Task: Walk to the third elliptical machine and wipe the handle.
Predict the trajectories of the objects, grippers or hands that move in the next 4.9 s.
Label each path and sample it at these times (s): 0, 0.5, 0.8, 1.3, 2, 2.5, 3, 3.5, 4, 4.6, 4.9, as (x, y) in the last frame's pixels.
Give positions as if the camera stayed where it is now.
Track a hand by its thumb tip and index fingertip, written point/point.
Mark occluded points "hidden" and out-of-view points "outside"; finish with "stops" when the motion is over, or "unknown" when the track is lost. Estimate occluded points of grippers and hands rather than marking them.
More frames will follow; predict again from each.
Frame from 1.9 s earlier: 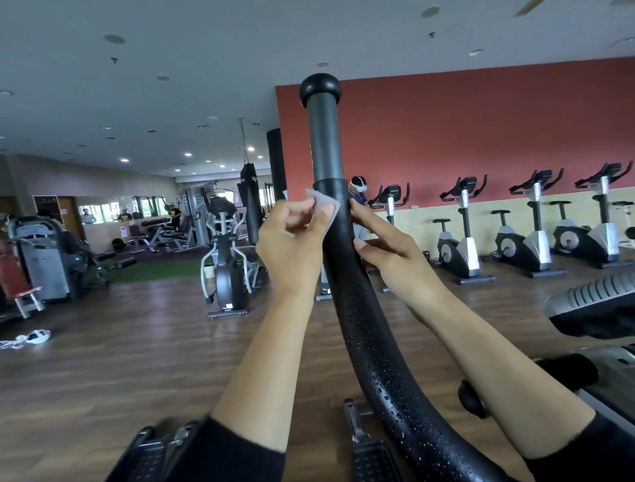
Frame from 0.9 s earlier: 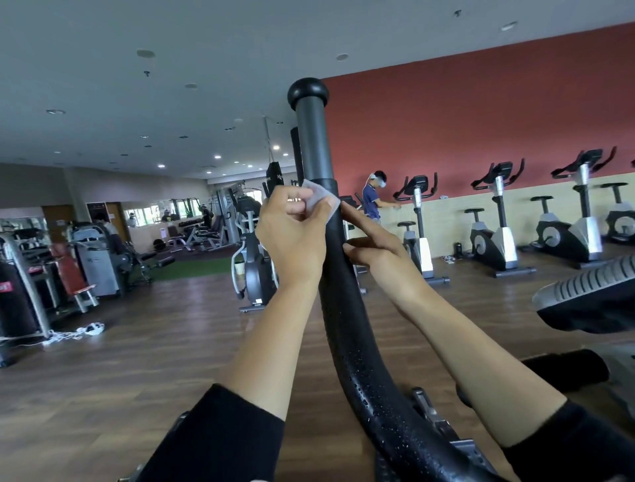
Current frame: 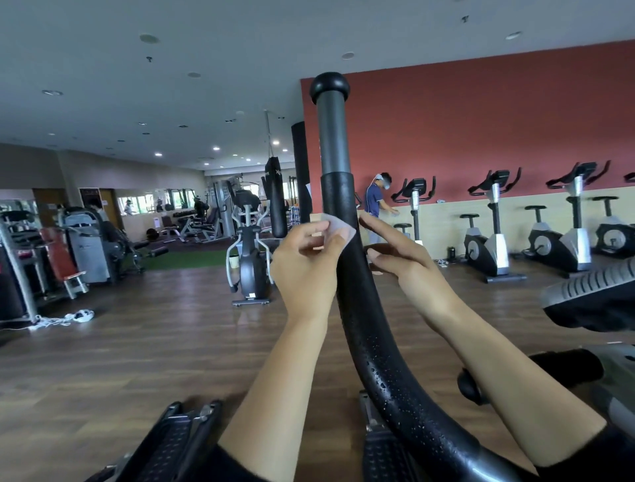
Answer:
small white cleaning wipe: (337, 229) (332, 219) (327, 213) (330, 244) (343, 253) (352, 262) (356, 270) (349, 272) (339, 273) (355, 329) (356, 328)
left hand: (346, 229)/(332, 223) (333, 219)/(321, 209) (324, 212)/(323, 201) (332, 250)/(325, 233) (343, 251)/(346, 247) (356, 260)/(344, 254) (361, 263)/(352, 258) (351, 270)/(344, 257) (338, 274)/(336, 262) (355, 342)/(349, 317) (355, 337)/(346, 311)
right hand: (369, 255)/(358, 215) (353, 231)/(351, 191) (360, 245)/(351, 207) (367, 256)/(356, 222) (372, 289)/(360, 248) (376, 303)/(366, 257) (376, 314)/(368, 261) (379, 312)/(368, 262) (379, 314)/(364, 266) (400, 363)/(376, 300) (422, 396)/(389, 330)

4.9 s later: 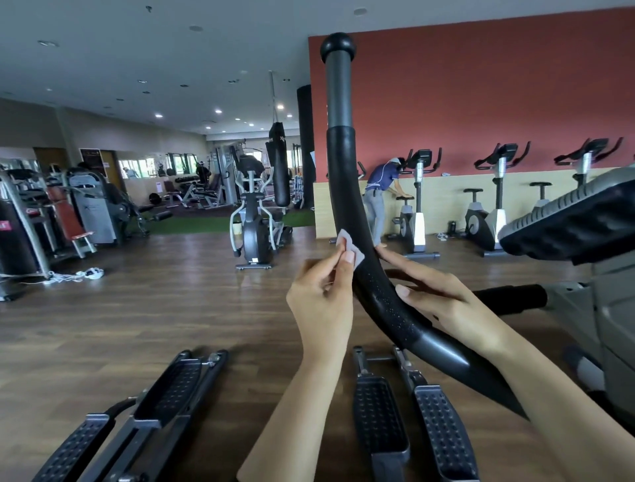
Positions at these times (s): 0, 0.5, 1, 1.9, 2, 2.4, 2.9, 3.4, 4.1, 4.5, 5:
small white cleaning wipe: (350, 248) (390, 323) (389, 311) (376, 284) (373, 272) (369, 277) (357, 240) (342, 209) (335, 162) (334, 188) (349, 255)
left hand: (349, 255)/(344, 236) (393, 332)/(374, 309) (392, 313)/(374, 295) (382, 286)/(369, 265) (374, 273)/(362, 254) (368, 279)/(356, 259) (359, 240)/(351, 223) (341, 210)/(336, 194) (334, 165)/(330, 150) (336, 191)/(330, 174) (352, 264)/(348, 245)
right hand: (396, 294)/(375, 250) (412, 309)/(387, 275) (423, 325)/(399, 292) (409, 294)/(387, 260) (407, 295)/(384, 259) (404, 295)/(383, 260) (388, 257)/(370, 224) (373, 221)/(362, 192) (358, 202)/(351, 175) (365, 218)/(356, 192) (386, 289)/(370, 263)

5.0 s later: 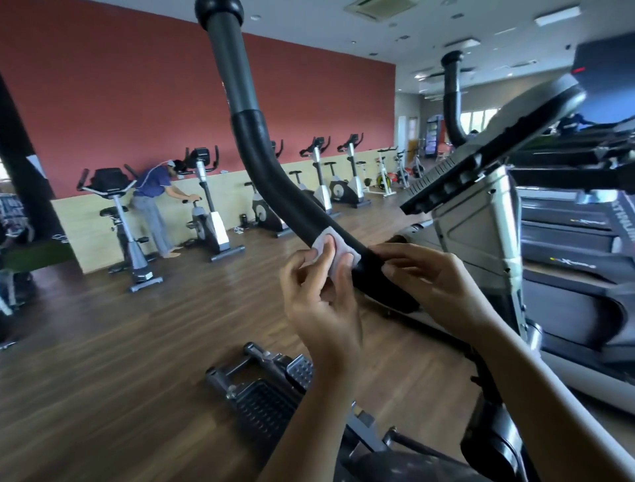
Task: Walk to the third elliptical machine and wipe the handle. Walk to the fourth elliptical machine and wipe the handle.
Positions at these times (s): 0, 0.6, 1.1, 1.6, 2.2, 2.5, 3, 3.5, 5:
small white cleaning wipe: (335, 249) (337, 293) (222, 423) (152, 440) (117, 337) (109, 300) (156, 258) (207, 231) (366, 231)
left hand: (345, 257)/(328, 240) (337, 294)/(326, 277) (227, 425)/(222, 406) (153, 445)/(155, 428) (120, 333)/(123, 333) (111, 299)/(114, 295) (155, 260)/(159, 256) (207, 233)/(209, 229) (367, 233)/(367, 230)
right hand: (382, 268)/(370, 248) (393, 327)/(392, 303) (246, 439)/(251, 418) (167, 435)/(171, 424) (136, 334)/(135, 331) (122, 298)/(123, 296) (168, 258)/(170, 259) (213, 234)/(215, 237) (362, 236)/(366, 239)

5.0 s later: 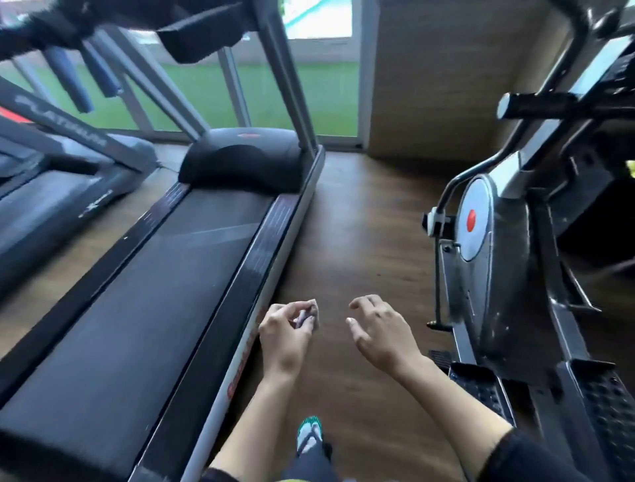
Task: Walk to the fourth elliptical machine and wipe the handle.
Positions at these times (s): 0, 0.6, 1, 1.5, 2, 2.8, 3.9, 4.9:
small white cleaning wipe: (308, 314) (361, 163) (398, 112) (461, 41) outside outside outside outside
left hand: (315, 313)/(317, 304) (368, 167)/(370, 159) (405, 112)/(406, 110) (466, 43)/(468, 35) outside outside outside outside
right hand: (349, 317)/(349, 304) (385, 175)/(390, 172) (415, 126)/(421, 125) (492, 40)/(519, 40) outside outside outside outside

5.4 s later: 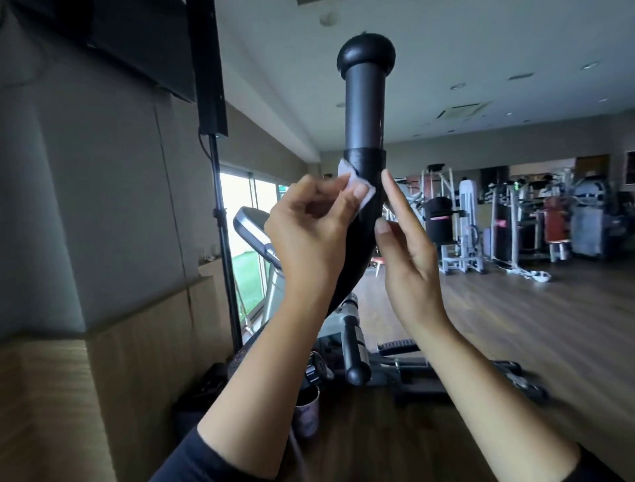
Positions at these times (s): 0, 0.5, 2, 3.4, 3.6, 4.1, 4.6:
small white cleaning wipe: (356, 185) (355, 170) (356, 213) (371, 237) (370, 207) (353, 224) (332, 257)
left hand: (358, 187)/(353, 189) (355, 168)/(350, 167) (363, 213)/(352, 206) (389, 227)/(370, 228) (371, 203)/(367, 195) (352, 231)/(348, 213) (335, 261)/(336, 245)
right hand: (376, 220)/(384, 176) (375, 222)/(386, 176) (376, 237)/(382, 185) (375, 246)/(384, 195) (375, 244)/(378, 195) (375, 240)/(386, 193) (370, 250)/(383, 203)

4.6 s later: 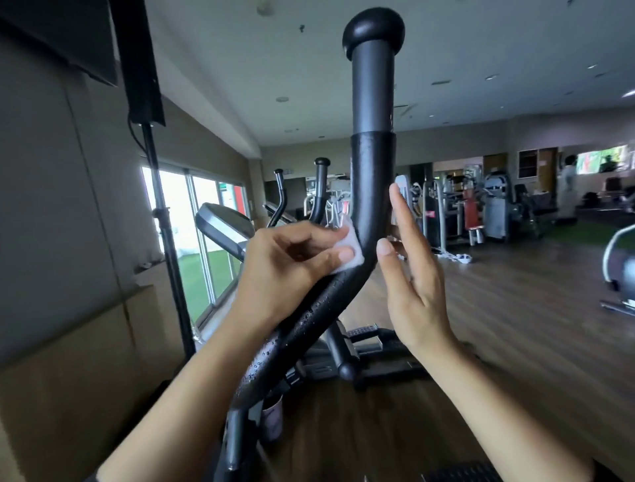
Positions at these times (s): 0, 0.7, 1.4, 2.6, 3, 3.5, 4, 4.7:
small white cleaning wipe: (348, 248) (346, 245) (322, 286) (278, 328) (264, 341) (258, 350) (249, 361) (311, 300)
left hand: (353, 253)/(349, 235) (353, 251)/(343, 235) (329, 283)/(326, 269) (280, 324)/(282, 307) (268, 337)/(265, 329) (262, 344)/(258, 333) (252, 371)/(252, 352) (327, 306)/(318, 278)
right hand: (382, 239)/(394, 189) (376, 252)/(392, 200) (361, 271)/(382, 218) (344, 298)/(366, 249) (317, 301)/(348, 252) (299, 320)/(337, 271) (295, 322)/(332, 273) (362, 290)/(388, 243)

